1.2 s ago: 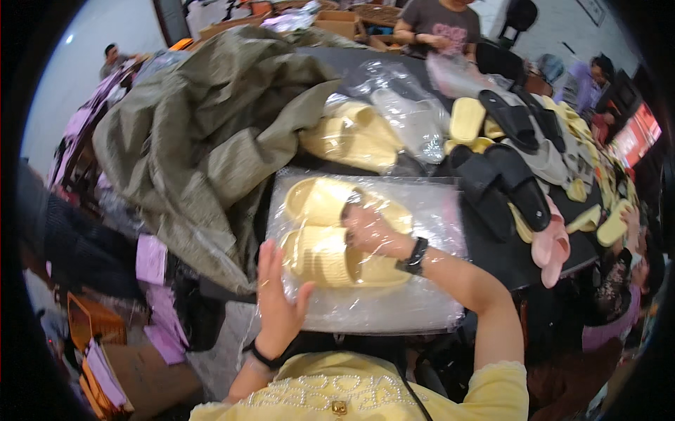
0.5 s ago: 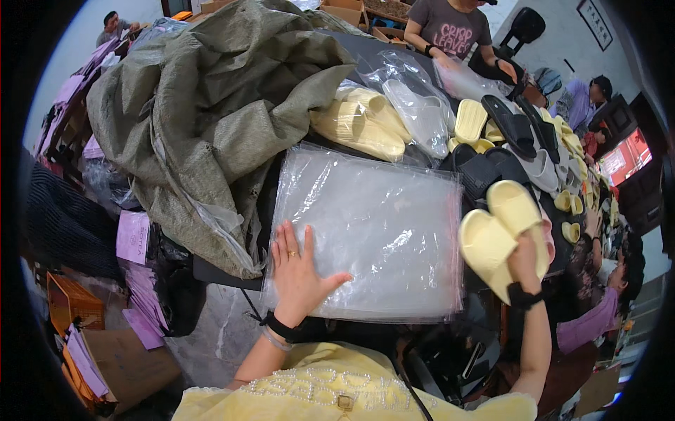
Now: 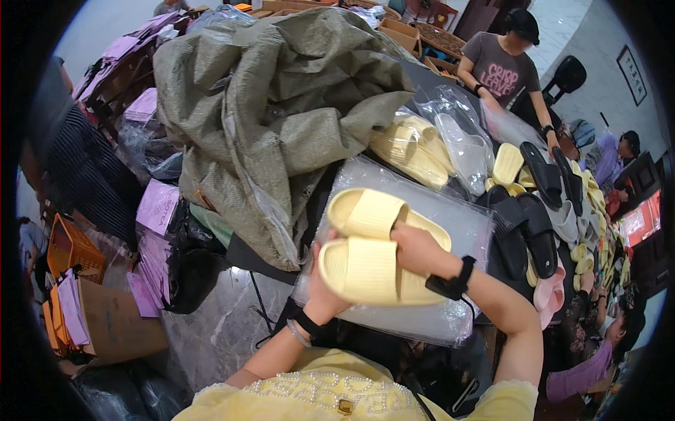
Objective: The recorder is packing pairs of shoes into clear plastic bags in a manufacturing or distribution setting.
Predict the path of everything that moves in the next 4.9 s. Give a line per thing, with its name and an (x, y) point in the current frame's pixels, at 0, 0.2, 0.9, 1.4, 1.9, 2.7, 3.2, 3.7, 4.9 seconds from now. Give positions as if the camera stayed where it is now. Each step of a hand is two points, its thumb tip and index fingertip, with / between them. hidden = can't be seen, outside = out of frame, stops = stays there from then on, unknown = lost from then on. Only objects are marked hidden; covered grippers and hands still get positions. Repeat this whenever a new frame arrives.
pair of yellow slippers: (380, 248) (412, 205) (471, 280) (555, 208) (551, 201) stops
pair of light grey slippers in a clear plastic bag: (460, 147) (460, 147) (460, 147) (460, 147) (460, 147) (460, 147) (460, 147) (451, 147) (411, 244)
right hand: (400, 244)/(394, 237) (416, 204)/(416, 197) (483, 281)/(483, 271) (566, 219)/(566, 209) (399, 254)/(380, 238) (436, 210)/(420, 197) (429, 214)/(413, 200) (398, 209)/(386, 204) (477, 213)/(455, 192)

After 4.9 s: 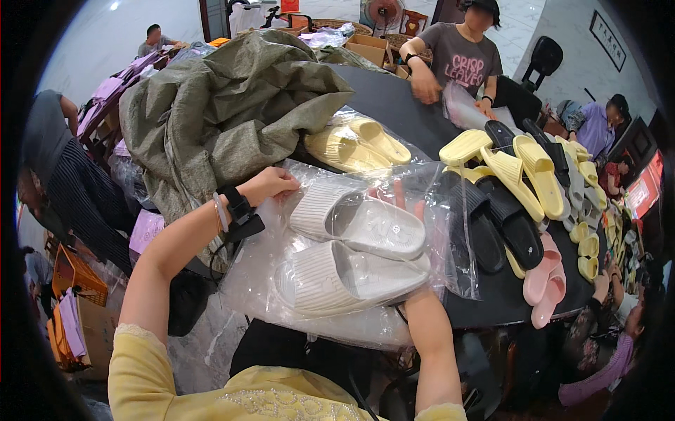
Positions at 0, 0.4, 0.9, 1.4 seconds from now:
pair of light grey slippers in a clear plastic bag: (359, 244) (358, 237) (353, 239) (343, 242)
left hand: (299, 185)/(296, 188) (304, 162)/(300, 144) (311, 318)/(289, 267) (292, 306)/(286, 284)
right hand: (426, 201)/(394, 181) (423, 198)/(390, 181) (480, 202)/(464, 186) (446, 263)/(443, 258)

